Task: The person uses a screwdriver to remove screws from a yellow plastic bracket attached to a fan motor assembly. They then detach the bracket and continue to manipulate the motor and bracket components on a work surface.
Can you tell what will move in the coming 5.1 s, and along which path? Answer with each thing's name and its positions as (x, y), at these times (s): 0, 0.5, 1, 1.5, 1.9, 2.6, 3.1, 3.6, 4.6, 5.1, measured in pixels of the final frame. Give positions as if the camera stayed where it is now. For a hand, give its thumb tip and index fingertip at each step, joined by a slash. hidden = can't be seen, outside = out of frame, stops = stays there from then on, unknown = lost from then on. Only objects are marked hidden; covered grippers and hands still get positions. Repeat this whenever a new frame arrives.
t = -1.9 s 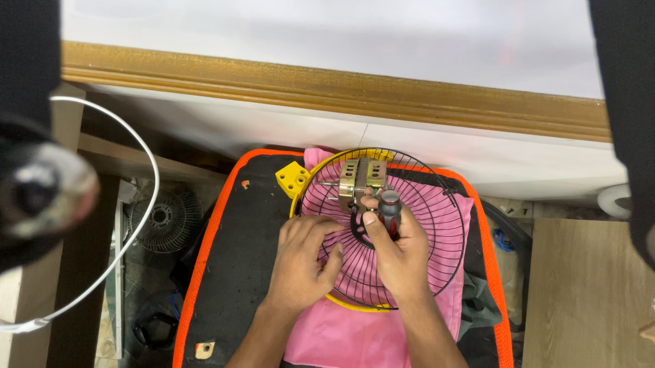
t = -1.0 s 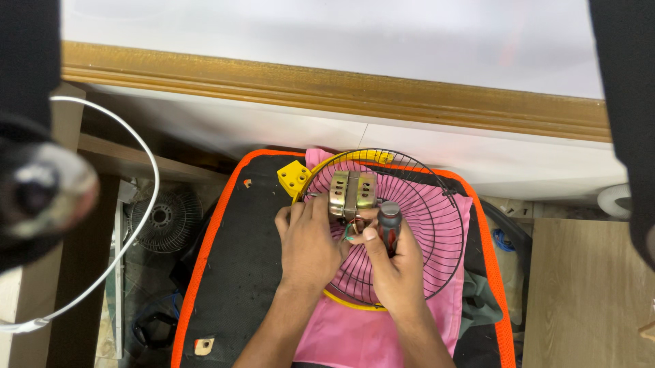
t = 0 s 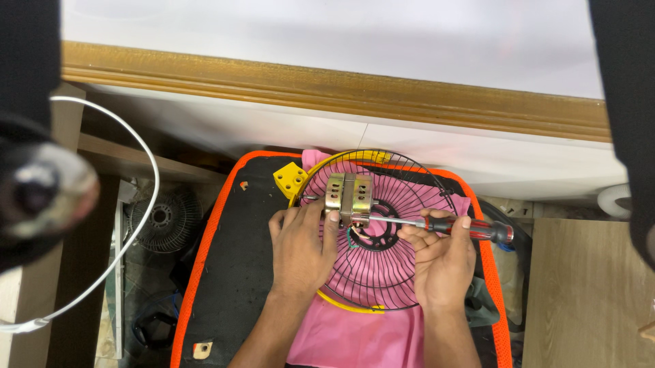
red and black screwdriver: (445, 226) (432, 216) (419, 220) (417, 226) (419, 243) (424, 241) (425, 257) (456, 283) (419, 267) (458, 270)
metal fan motor: (348, 197) (346, 196) (337, 199) (331, 206) (329, 222) (333, 217) (333, 228) (353, 184) stops
yellow curved plastic bracket: (293, 182) (293, 182) (293, 182) (293, 182) (293, 182) (293, 182) (293, 182) (283, 187) (253, 190) (301, 201)
left hand: (335, 214)/(325, 202) (334, 213)/(323, 205) (322, 217)/(315, 210) (315, 228)/(309, 219) (313, 245)/(308, 236) (320, 252)/(311, 236) (320, 260)/(312, 245) (278, 250)/(277, 231) (249, 258)/(237, 231) (290, 266)/(291, 240)
right hand: (471, 221)/(435, 215) (456, 210)/(424, 208) (432, 214)/(412, 210) (410, 223)/(404, 219) (412, 237)/(402, 233) (422, 235)/(409, 233) (423, 254)/(409, 247) (439, 275)/(430, 270) (398, 281)/(397, 271) (438, 268)/(431, 264)

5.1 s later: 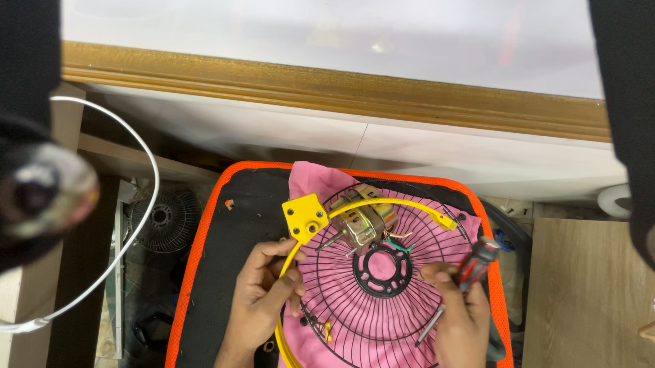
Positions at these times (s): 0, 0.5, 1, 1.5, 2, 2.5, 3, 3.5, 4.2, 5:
red and black screwdriver: (466, 278) (470, 280) (427, 289) (431, 295) (426, 287) (436, 260) (395, 241) (385, 255) (377, 226) (377, 231)
yellow curved plastic bracket: (305, 219) (317, 243) (324, 249) (328, 255) (314, 254) (325, 255) stops
left hand: (292, 274)/(293, 247) (318, 277)/(299, 242) (333, 280)/(316, 229) (333, 286)/(318, 234) (313, 254)/(312, 230) (326, 260)/(325, 233) (326, 258)/(327, 232) (323, 258)/(329, 233) (330, 264)/(329, 231) (327, 264)/(331, 231)
right hand: (444, 276)/(437, 271) (454, 278)/(444, 270) (426, 291)/(401, 287) (437, 296)/(409, 284) (433, 286)/(406, 272) (413, 247)/(408, 247) (354, 251)/(355, 232) (355, 267)/(343, 236) (350, 241)/(334, 230) (340, 248)/(337, 237)

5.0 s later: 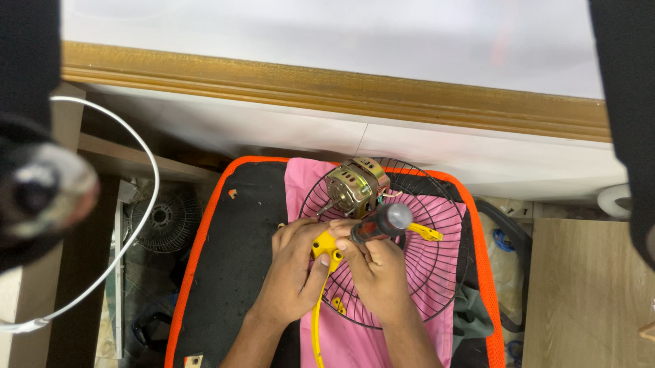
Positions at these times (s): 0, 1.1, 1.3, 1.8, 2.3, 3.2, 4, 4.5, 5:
red and black screwdriver: (375, 226) (376, 224) (372, 219) (374, 207) (382, 224) (384, 207) (395, 230) (401, 228) (397, 222)
right hand: (339, 242)/(336, 231) (346, 242)/(344, 232) (343, 239)/(344, 231) (346, 235)/(337, 223) (342, 240)/(344, 230) (347, 235)/(340, 219) (345, 240)/(345, 233) (349, 239)/(347, 229) (348, 236)/(346, 225)

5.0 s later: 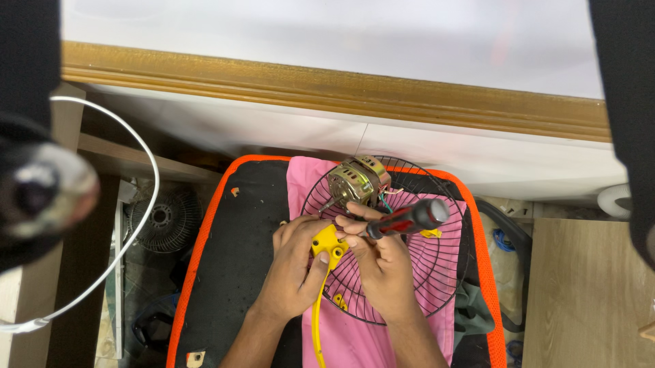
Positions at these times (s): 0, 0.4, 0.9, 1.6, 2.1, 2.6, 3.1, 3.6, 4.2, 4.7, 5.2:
red and black screwdriver: (397, 222) (395, 217) (382, 209) (362, 217) (365, 214) (366, 213) (358, 220) (334, 217) (339, 213) (345, 217) (339, 224)
yellow curved plastic bracket: (330, 244) (329, 244) (329, 246) (327, 247) (326, 248) (329, 248) (321, 250) (318, 253) stops
left hand: (327, 254)/(329, 223) (327, 256)/(330, 224) (327, 257)/(330, 224) (327, 261)/(330, 225) (333, 269)/(326, 225) stops
right hand: (349, 236)/(346, 225) (354, 233)/(348, 212) (349, 238)/(341, 221) (339, 237)/(336, 228) (338, 237)/(337, 225) (344, 237)/(343, 229) (327, 239)/(327, 227) (310, 238)/(319, 221) (320, 237)/(316, 226) (320, 239)/(315, 218) (311, 242)/(321, 219)

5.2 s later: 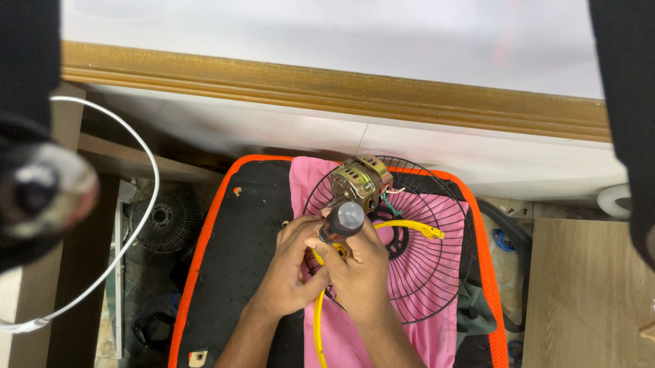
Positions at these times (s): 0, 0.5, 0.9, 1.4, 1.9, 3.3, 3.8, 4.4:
red and black screwdriver: (340, 223) (340, 221) (339, 223) (338, 223) (348, 215) (349, 268) (367, 253) (362, 258)
yellow curved plastic bracket: (319, 255) (318, 251) (319, 254) (318, 254) (318, 251) (325, 243) (328, 243) (329, 240)
right hand: (312, 241)/(321, 218) (324, 239)/(318, 226) (314, 242)/(322, 221) (314, 240)/(322, 225) (320, 236)/(314, 223) (331, 269)/(327, 248) (324, 257)/(342, 231) (333, 261)/(338, 246)

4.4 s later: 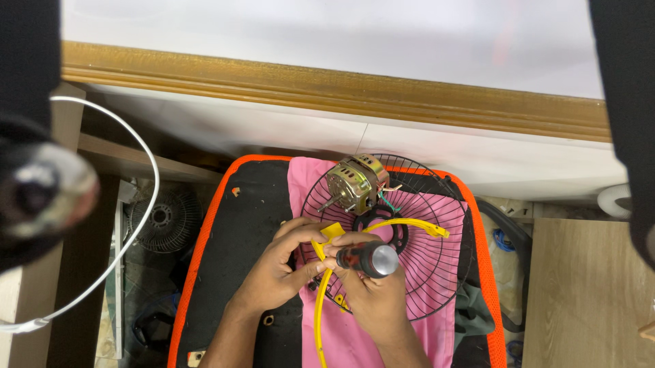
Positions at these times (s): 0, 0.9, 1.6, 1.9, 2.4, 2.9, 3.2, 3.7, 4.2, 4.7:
red and black screwdriver: (361, 259) (358, 253) (354, 261) (368, 266) (446, 223) (401, 221) (391, 203) (369, 215) (379, 205) (394, 223)
yellow curved plastic bracket: (329, 240) (330, 238) (331, 238) (330, 240) (338, 242) (337, 241) (337, 247) (338, 249) (338, 249) (324, 264)
left hand: (327, 267)/(325, 238) (330, 265)/(328, 241) (331, 267)/(328, 239) (332, 267)/(329, 239) (329, 267)/(326, 224) (328, 264)/(325, 223) (328, 269)/(323, 228) (333, 274)/(326, 231) (333, 273)/(329, 229) (313, 251)/(325, 233)
right hand: (332, 262)/(337, 247) (328, 258)/(339, 243) (329, 263)/(334, 248) (332, 261)/(345, 236) (392, 239)/(394, 230) (372, 236)/(370, 222) (368, 228)/(366, 217) (360, 237)/(353, 222) (366, 234)/(362, 220) (367, 251)/(360, 242)

